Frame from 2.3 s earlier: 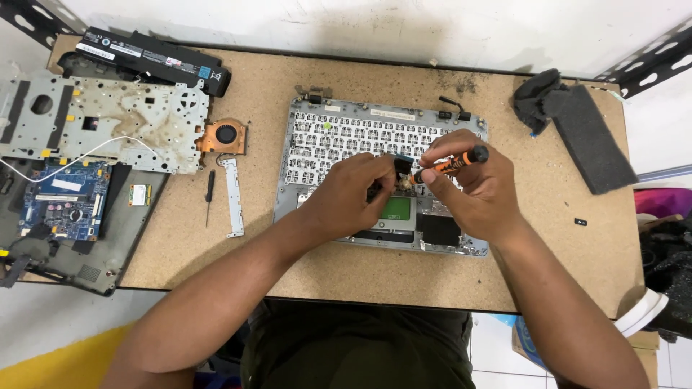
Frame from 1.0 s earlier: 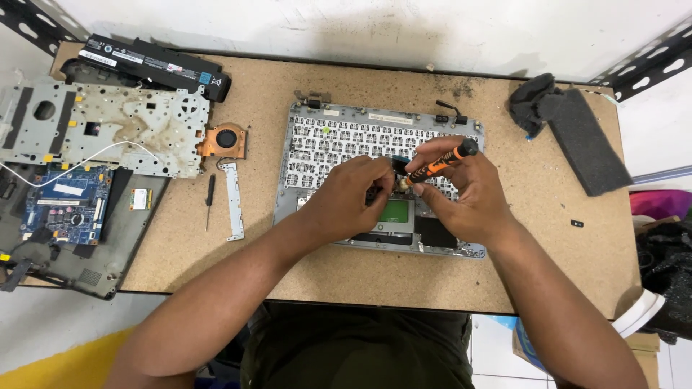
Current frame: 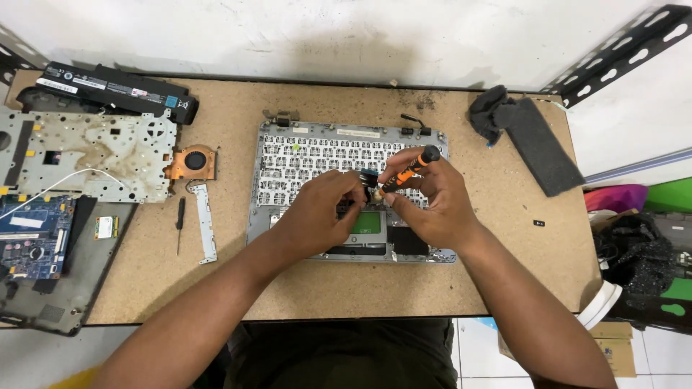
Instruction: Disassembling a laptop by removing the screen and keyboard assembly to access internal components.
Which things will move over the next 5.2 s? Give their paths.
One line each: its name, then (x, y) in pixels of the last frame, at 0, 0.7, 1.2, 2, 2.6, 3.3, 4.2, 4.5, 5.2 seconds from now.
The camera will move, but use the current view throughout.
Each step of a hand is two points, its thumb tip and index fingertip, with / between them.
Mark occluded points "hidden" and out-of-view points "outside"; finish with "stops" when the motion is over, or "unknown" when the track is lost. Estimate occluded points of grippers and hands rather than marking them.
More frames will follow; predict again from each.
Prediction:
orange and black screwdriver: (405, 175) (406, 176) (408, 174) (417, 168) (419, 163) (428, 155) (499, 128) (536, 108) (544, 103)
left hand: (358, 206)/(359, 205) (360, 206)/(363, 212) (363, 206)/(371, 206) (364, 206)/(371, 206) (354, 196)/(358, 202) (365, 205)/(373, 191) (370, 205)/(373, 200) (402, 219)/(403, 215) (465, 197)/(465, 193)
right hand: (385, 194)/(390, 162) (384, 195)/(386, 166) (385, 194)/(388, 166) (390, 189)/(398, 159) (393, 186)/(402, 157) (399, 176)/(412, 147) (449, 137)/(479, 116) (498, 115)/(528, 96) (510, 112)/(533, 94)

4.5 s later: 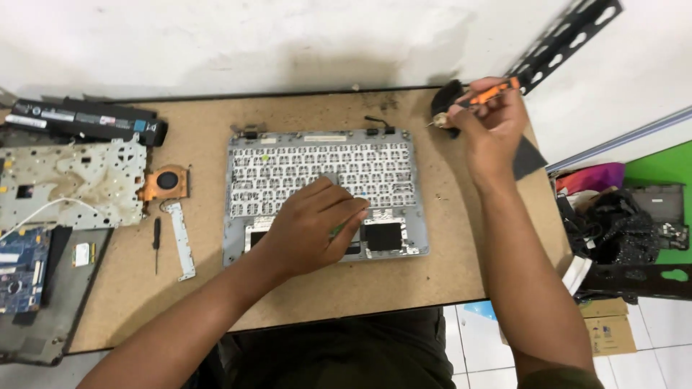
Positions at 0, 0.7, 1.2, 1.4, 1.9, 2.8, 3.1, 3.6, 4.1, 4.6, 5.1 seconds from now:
orange and black screwdriver: (484, 96) (480, 91) (477, 92) (477, 92) (448, 97) (430, 118) (425, 118) (412, 124) (417, 127) (425, 134) (425, 134)
silver touchpad with green circuit back: (344, 232) (344, 232) (344, 232) (344, 232) (344, 232) (344, 232) (344, 232) (336, 237) (332, 210) (339, 176) (345, 153)
left hand: (366, 213)/(368, 210) (433, 188)/(434, 184) (440, 188)/(449, 189) (439, 183)/(452, 184) (346, 134)/(362, 131) (319, 231)/(317, 207) (320, 238)/(317, 208) (315, 230)/(322, 219) (308, 201)/(318, 180) (312, 169)/(327, 155) (331, 165)/(328, 166)
right hand: (452, 107)/(476, 86) (466, 103)/(484, 84) (462, 106)/(477, 85) (463, 105)/(478, 85) (439, 121)/(447, 90) (424, 152)/(434, 113) (425, 149)/(429, 116) (424, 148)/(425, 120) (398, 132)/(414, 123) (368, 170)/(353, 160) (363, 165)/(370, 144)

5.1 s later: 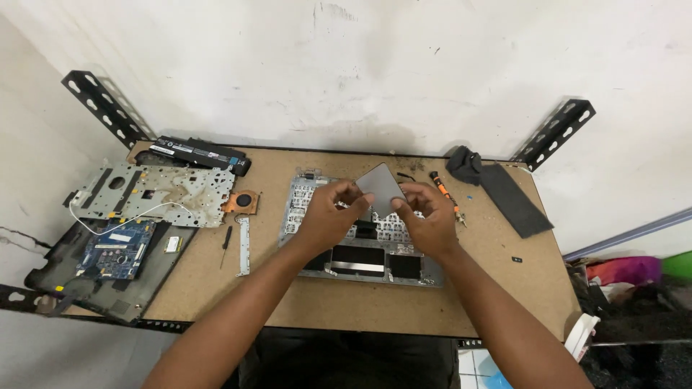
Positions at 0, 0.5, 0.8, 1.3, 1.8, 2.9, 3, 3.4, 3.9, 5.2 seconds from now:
silver touchpad with green circuit back: (381, 189) (377, 189) (373, 179) (378, 184) (366, 185) (379, 196) (378, 194) (367, 176) (379, 185) (379, 194)
left hand: (369, 196)/(367, 198) (371, 197)/(366, 199) (364, 186)/(362, 186) (371, 194)/(371, 185) (361, 194)/(359, 184) (356, 185)/(361, 199) (355, 183)/(362, 197) (355, 185)/(359, 188) (365, 191)/(363, 196) (351, 186)/(361, 198)
right hand: (393, 201)/(400, 187) (403, 193)/(395, 179) (409, 190)/(402, 176) (386, 204)/(403, 178) (407, 190)/(406, 181) (403, 191)/(402, 215) (407, 187)/(402, 212) (417, 180)/(403, 187) (396, 193)/(399, 205) (402, 189)/(402, 200)

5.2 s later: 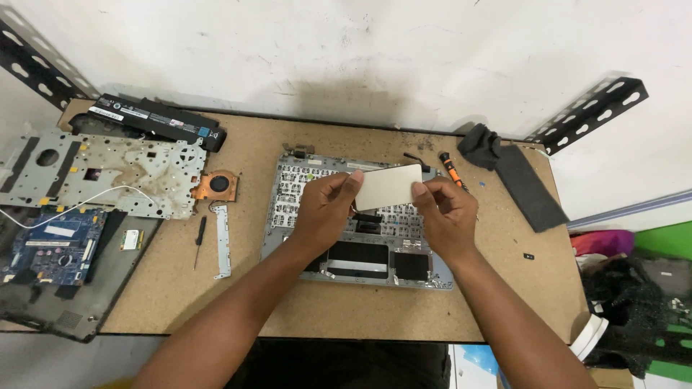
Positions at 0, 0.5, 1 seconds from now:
left hand: (353, 176)/(364, 189) (368, 185)/(364, 202) (377, 199)/(366, 202)

